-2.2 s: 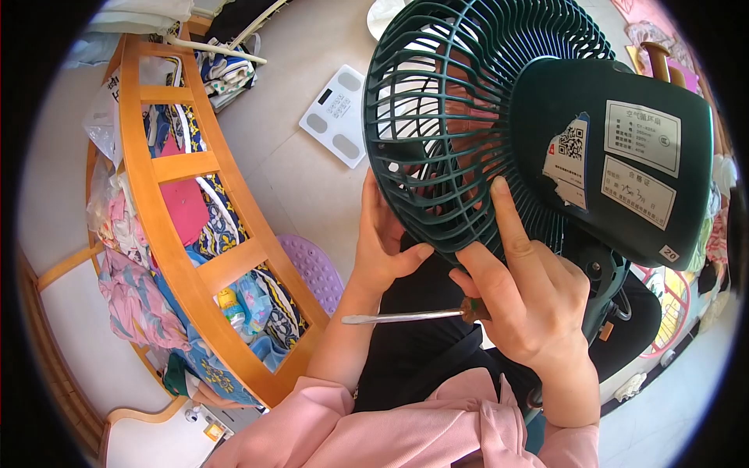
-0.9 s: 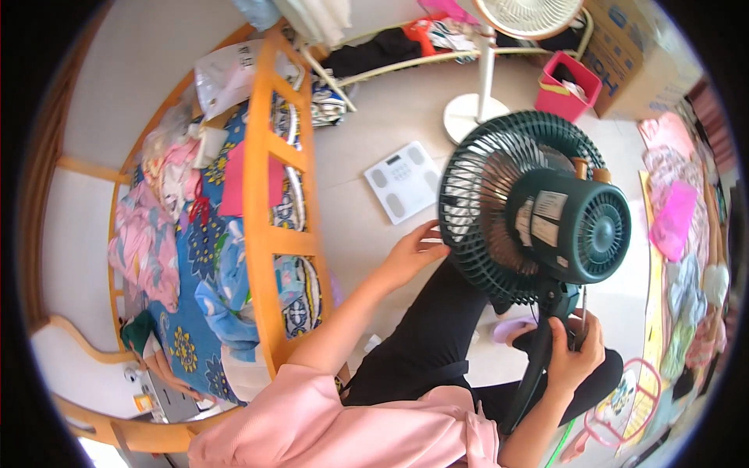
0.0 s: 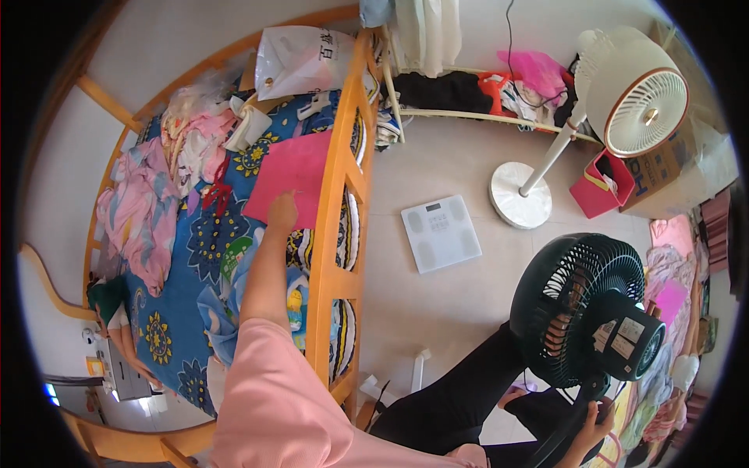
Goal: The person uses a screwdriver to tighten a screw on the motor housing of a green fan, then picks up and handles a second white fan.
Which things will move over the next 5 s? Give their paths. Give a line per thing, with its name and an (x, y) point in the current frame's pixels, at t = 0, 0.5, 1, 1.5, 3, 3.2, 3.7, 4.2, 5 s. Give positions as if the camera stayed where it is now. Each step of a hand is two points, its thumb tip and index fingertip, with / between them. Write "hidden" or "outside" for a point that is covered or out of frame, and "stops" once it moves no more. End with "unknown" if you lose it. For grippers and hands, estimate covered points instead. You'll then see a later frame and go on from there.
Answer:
dark green pedestal fan: (591, 328) (585, 329) (582, 335) (597, 350) (598, 366) (599, 375) (610, 389) (621, 370) (615, 398)
green-handled screwdriver: (609, 404) (602, 409) (596, 398) (591, 384) (581, 388) (592, 381) (612, 374) (611, 378) (574, 373)
left hand: (290, 199)/(291, 193) (302, 192)/(303, 191) (261, 146)/(269, 144) (528, 88)/(526, 68) (595, 361)/(598, 364) (599, 365)/(604, 367) (610, 376)/(621, 379) (602, 391)/(617, 393) (630, 383)/(637, 376)
right hand: (594, 402)/(599, 400) (578, 403)/(591, 404) (579, 392)/(588, 395) (577, 388)/(586, 394) (574, 399)/(575, 395) (588, 389)/(585, 385) (610, 382)/(604, 380) (609, 397)/(599, 395) (565, 370)/(563, 367)

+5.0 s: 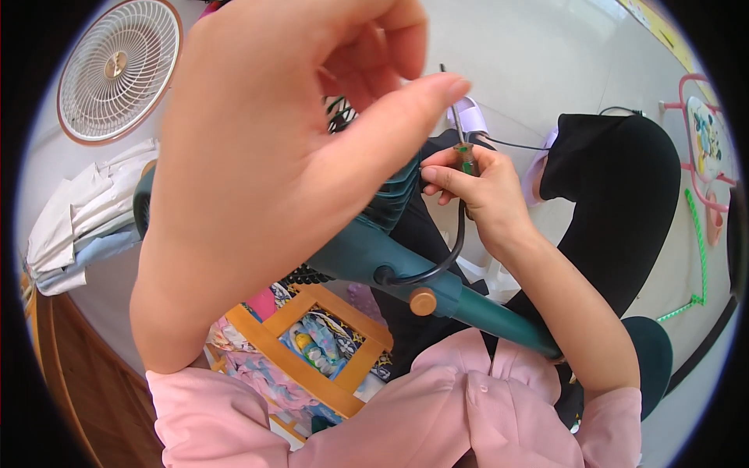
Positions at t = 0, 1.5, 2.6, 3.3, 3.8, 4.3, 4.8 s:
dark green pedestal fan: (345, 240) (200, 157) (199, 162) (188, 167) (187, 173) (257, 220) (302, 185)
green-handled screwdriver: (462, 143) hidden hidden hidden hidden (523, 202) (490, 204)
left hand: (422, 89)/(395, 60) (412, 93)/(389, 87) (428, 78)/(401, 57) (459, 93)/(426, 70) (461, 86)/(421, 63) outside (342, 70)/(329, 53)
right hand: (426, 171)/(426, 168) (432, 165)/(433, 169) (434, 162)/(441, 164) (425, 163)/(433, 163) (505, 148)/(506, 108) (556, 240)/(567, 210) (515, 244)/(519, 211)

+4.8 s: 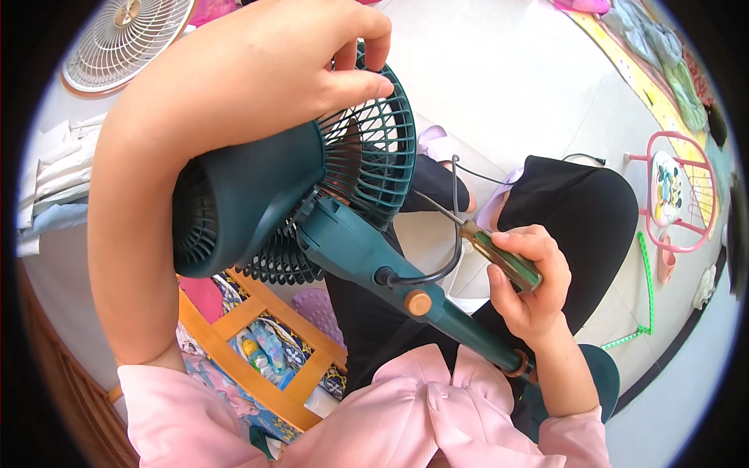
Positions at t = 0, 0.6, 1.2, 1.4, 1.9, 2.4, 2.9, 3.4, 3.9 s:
green-handled screwdriver: (470, 230) (464, 229) (459, 228) (459, 229) (449, 225) (448, 220) (447, 219) stops
left hand: (377, 87)/(367, 66) (382, 87)/(381, 62) stops
right hand: (487, 267)/(497, 239) (479, 265)/(488, 236) (473, 265)/(479, 236) (473, 264)/(479, 237) (464, 259)/(468, 232) (462, 250)/(470, 224) (459, 247)/(467, 221) (464, 246)/(472, 219) (455, 239)/(469, 212)

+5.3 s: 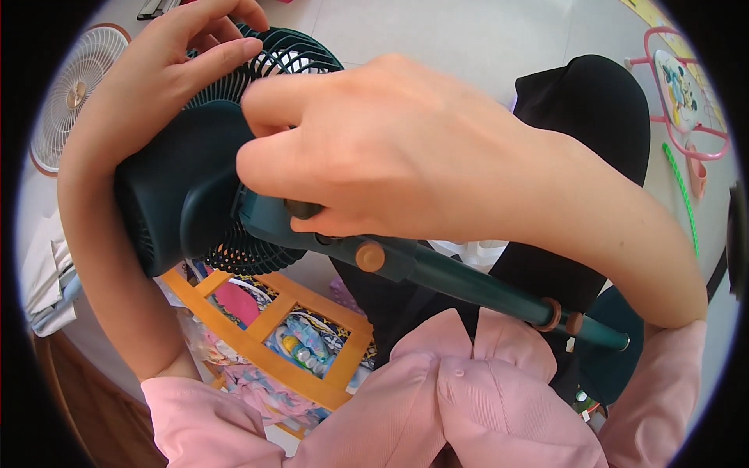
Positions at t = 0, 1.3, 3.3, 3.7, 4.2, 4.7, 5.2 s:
dark green pedestal fan: (234, 187) (241, 176) (241, 177) (240, 173) (241, 174) (241, 171) (243, 167)
green-handled screwdriver: (302, 207) hidden (292, 183) (294, 169) (299, 181) (302, 174) (304, 168)
right hand: (322, 194)/(302, 172) (314, 217)/(295, 199) (308, 206)/(292, 180) (311, 195)/(286, 164) (316, 193)/(284, 178) (330, 197)/(287, 186) (312, 192)/(288, 161)

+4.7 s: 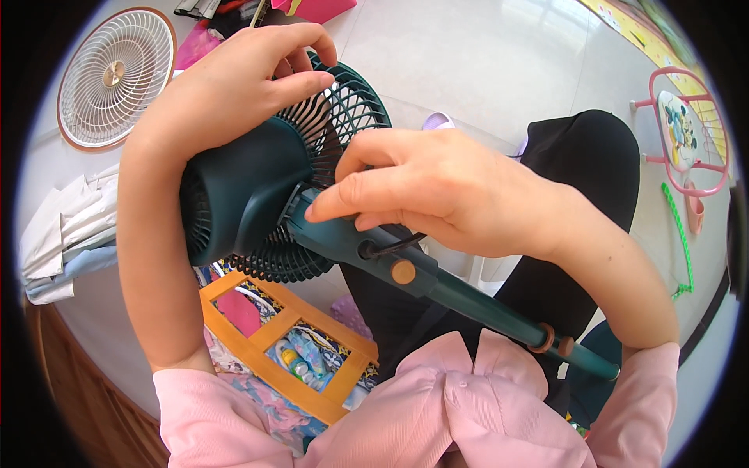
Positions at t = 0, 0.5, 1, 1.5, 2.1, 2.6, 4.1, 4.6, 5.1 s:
green-handled screwdriver: (358, 197) (360, 192) (362, 190) (358, 196) (351, 198) (340, 206) (356, 206) (348, 203) (367, 197)
right hand: (377, 219)/(345, 205) (364, 214)/(349, 185) (365, 211)/(366, 187) (360, 215)/(358, 191) (359, 218)/(346, 193) (360, 219)/(331, 201) (382, 208)/(369, 191) (379, 209)/(367, 200) (365, 203)/(366, 179)

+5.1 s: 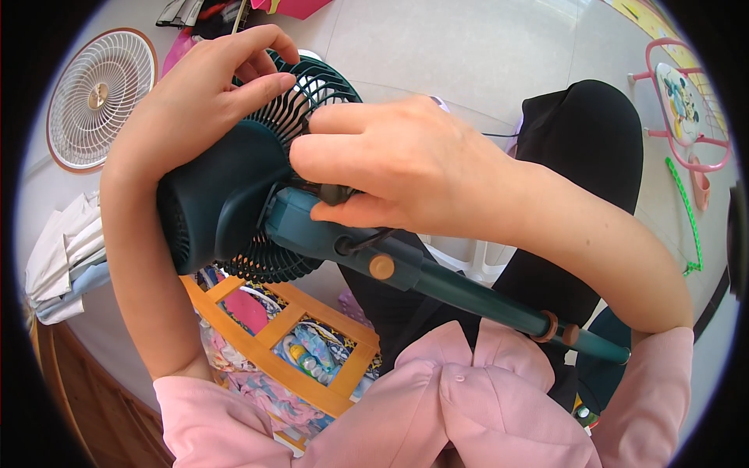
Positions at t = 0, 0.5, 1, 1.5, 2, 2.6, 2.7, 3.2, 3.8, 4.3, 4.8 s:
dark green pedestal fan: (264, 185) (263, 190) (268, 185) (258, 210) (243, 233) (242, 250) (235, 264) (311, 194) (386, 84) (327, 162) (302, 224)
green-handled screwdriver: (334, 193) (319, 203) (327, 188) (560, 87) (375, 314) (383, 338) (385, 331) hidden hidden hidden (422, 308)
left hand: (283, 81)/(290, 60) (283, 81)/(290, 62) (284, 80)/(293, 59) (267, 113)/(269, 84) (208, 209)/(198, 148) (240, 306)/(179, 244) (236, 302)/(175, 242) (179, 353)/(192, 351) (266, 303)/(270, 302) (263, 311)/(263, 310) (139, 294)/(135, 287)
right hand: (333, 200)/(330, 175) (342, 212)/(341, 198) (336, 211)/(343, 181) unknown

